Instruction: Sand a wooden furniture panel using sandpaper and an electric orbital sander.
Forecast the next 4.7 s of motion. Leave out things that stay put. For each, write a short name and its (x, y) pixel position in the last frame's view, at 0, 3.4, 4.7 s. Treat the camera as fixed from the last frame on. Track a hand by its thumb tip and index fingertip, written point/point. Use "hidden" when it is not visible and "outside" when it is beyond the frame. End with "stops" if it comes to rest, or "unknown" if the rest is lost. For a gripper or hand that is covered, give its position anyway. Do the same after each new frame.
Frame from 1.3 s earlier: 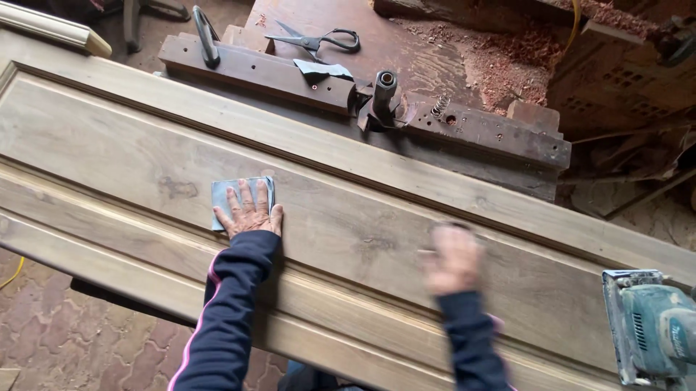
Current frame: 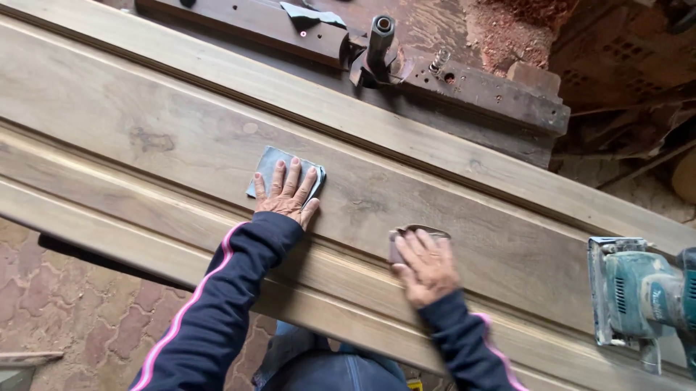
light blue sandpaper sheet: (287, 177) (204, 121) (119, 79)
brown sanding block: (418, 244) (420, 245) (205, 176)
left hand: (315, 204)/(310, 169) (221, 129)/(214, 116) (60, 122)/(45, 74)
right hand: (406, 269)/(412, 241) (372, 263)/(374, 229) (125, 108)/(120, 78)

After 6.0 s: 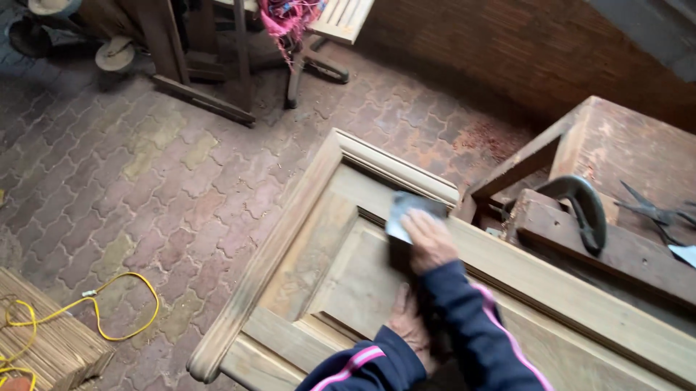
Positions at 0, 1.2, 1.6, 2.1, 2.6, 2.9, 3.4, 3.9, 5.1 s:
light blue sandpaper sheet: (414, 217) (639, 345) outside outside outside outside outside (524, 377) outside
left hand: (451, 355)/(448, 305) (449, 358)/(455, 315) outside outside outside outside outside outside/(545, 367) outside
right hand: (414, 240)/(403, 216) (613, 358)/(606, 333) outside outside outside outside outside outside outside

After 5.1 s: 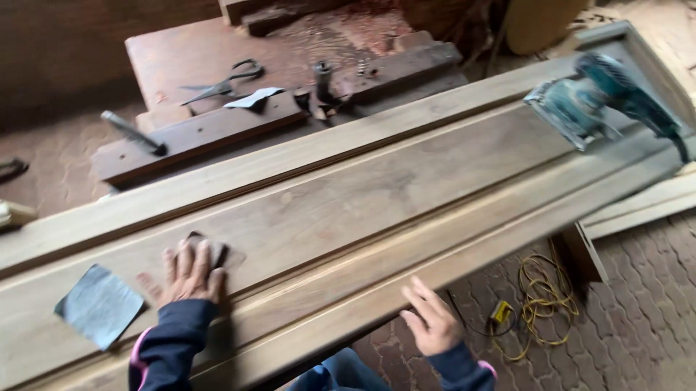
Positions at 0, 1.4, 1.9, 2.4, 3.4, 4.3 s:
brown sanding block: (203, 256) hidden hidden hidden (119, 296) (119, 296)
teal electric orbital sander: (593, 100) (631, 57) (628, 55) (610, 3) outside (544, 15)
left hand: (220, 274)/(202, 245) (574, 89)/(544, 75) (573, 53)/(553, 66) (549, 28)/(522, 35) (523, 21)/(493, 37) (484, 34)/(460, 52)
right hand: (405, 314)/(408, 289) (599, 122)/(608, 120) (609, 115)/(609, 104) (584, 63)/(573, 50) (554, 54)/(536, 46) (525, 64)/(508, 57)

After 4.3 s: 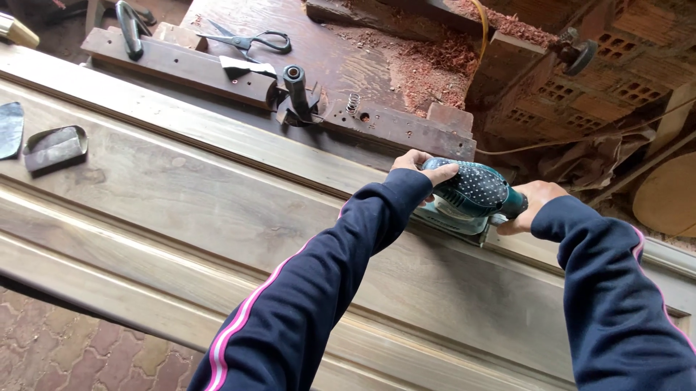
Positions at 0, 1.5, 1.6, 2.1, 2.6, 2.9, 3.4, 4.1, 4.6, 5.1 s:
teal electric orbital sander: (468, 195) (360, 170) (356, 169) (331, 163) (308, 162) (300, 162) (281, 152) (222, 138) (191, 122) (123, 90)
left hand: (457, 168)/(437, 168) (326, 122)/(333, 138) (320, 121)/(328, 136) (292, 115)/(307, 131) (263, 112)/(285, 131) (254, 112)/(277, 130) (236, 100)/(262, 125) (167, 81)/(203, 110) (128, 68)/(169, 95) (58, 36)/(106, 68)
right hand: (501, 232)/(499, 211) (392, 204)/(396, 184) (386, 203)/(390, 183) (363, 199)/(368, 180) (340, 197)/(345, 176) (333, 197)/(339, 176) (309, 185)/(318, 169) (252, 171)/(266, 158) (222, 153)/(237, 142) (152, 120)/(170, 108)

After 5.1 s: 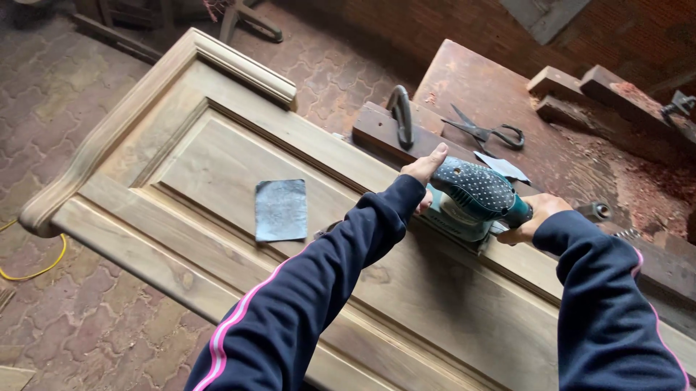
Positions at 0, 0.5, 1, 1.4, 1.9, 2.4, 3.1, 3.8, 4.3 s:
teal electric orbital sander: (472, 200) (420, 176) (371, 149) (340, 129) (294, 126) (491, 307) outside outside outside
left hand: (444, 143)/(444, 166) (387, 120)/(396, 146) (332, 89)/(354, 114) (292, 69)/(317, 94) (260, 98)/(283, 99) (413, 237)/(438, 245) outside outside outside
right hand: (503, 240)/(505, 222) (451, 215)/(457, 204) (402, 187)/(405, 170) (371, 169)/(376, 152) (336, 158)/(349, 142) (543, 370)/(544, 346) outside outside outside

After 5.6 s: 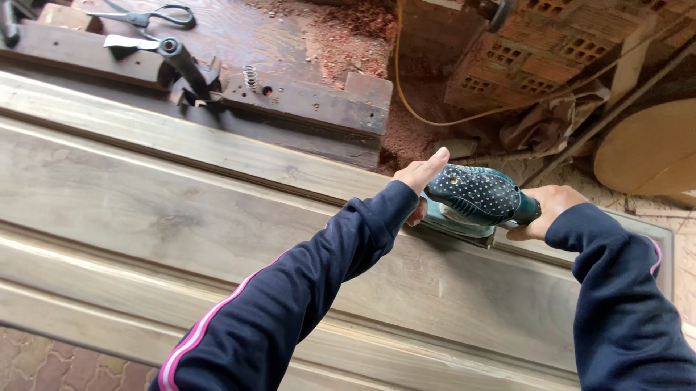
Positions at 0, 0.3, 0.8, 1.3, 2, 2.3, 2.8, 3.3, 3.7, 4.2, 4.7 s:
teal electric orbital sander: (474, 201) (463, 200) (437, 195) (401, 191) (335, 180) (288, 177) (236, 171) (197, 164) (172, 154) (106, 135) (47, 122)
left hand: (443, 148)/(442, 176) (426, 146)/(429, 171) (397, 144)/(405, 165) (353, 143)/(366, 159) (279, 129)/(304, 150) (222, 125)/(258, 144) (149, 132)/(190, 135) (100, 129)/(146, 128) (81, 114)/(130, 123) outside/(54, 107) outside/(24, 94)
right hand: (507, 238)/(507, 211) (493, 235)/(495, 210) (468, 230)/(470, 204) (433, 224)/(436, 198) (370, 216)/(376, 191) (327, 212)/(335, 189) (282, 205)/(291, 178) (246, 198)/(257, 174) (212, 186)/(222, 164) (166, 168)/(180, 147) (91, 156)/(113, 136)

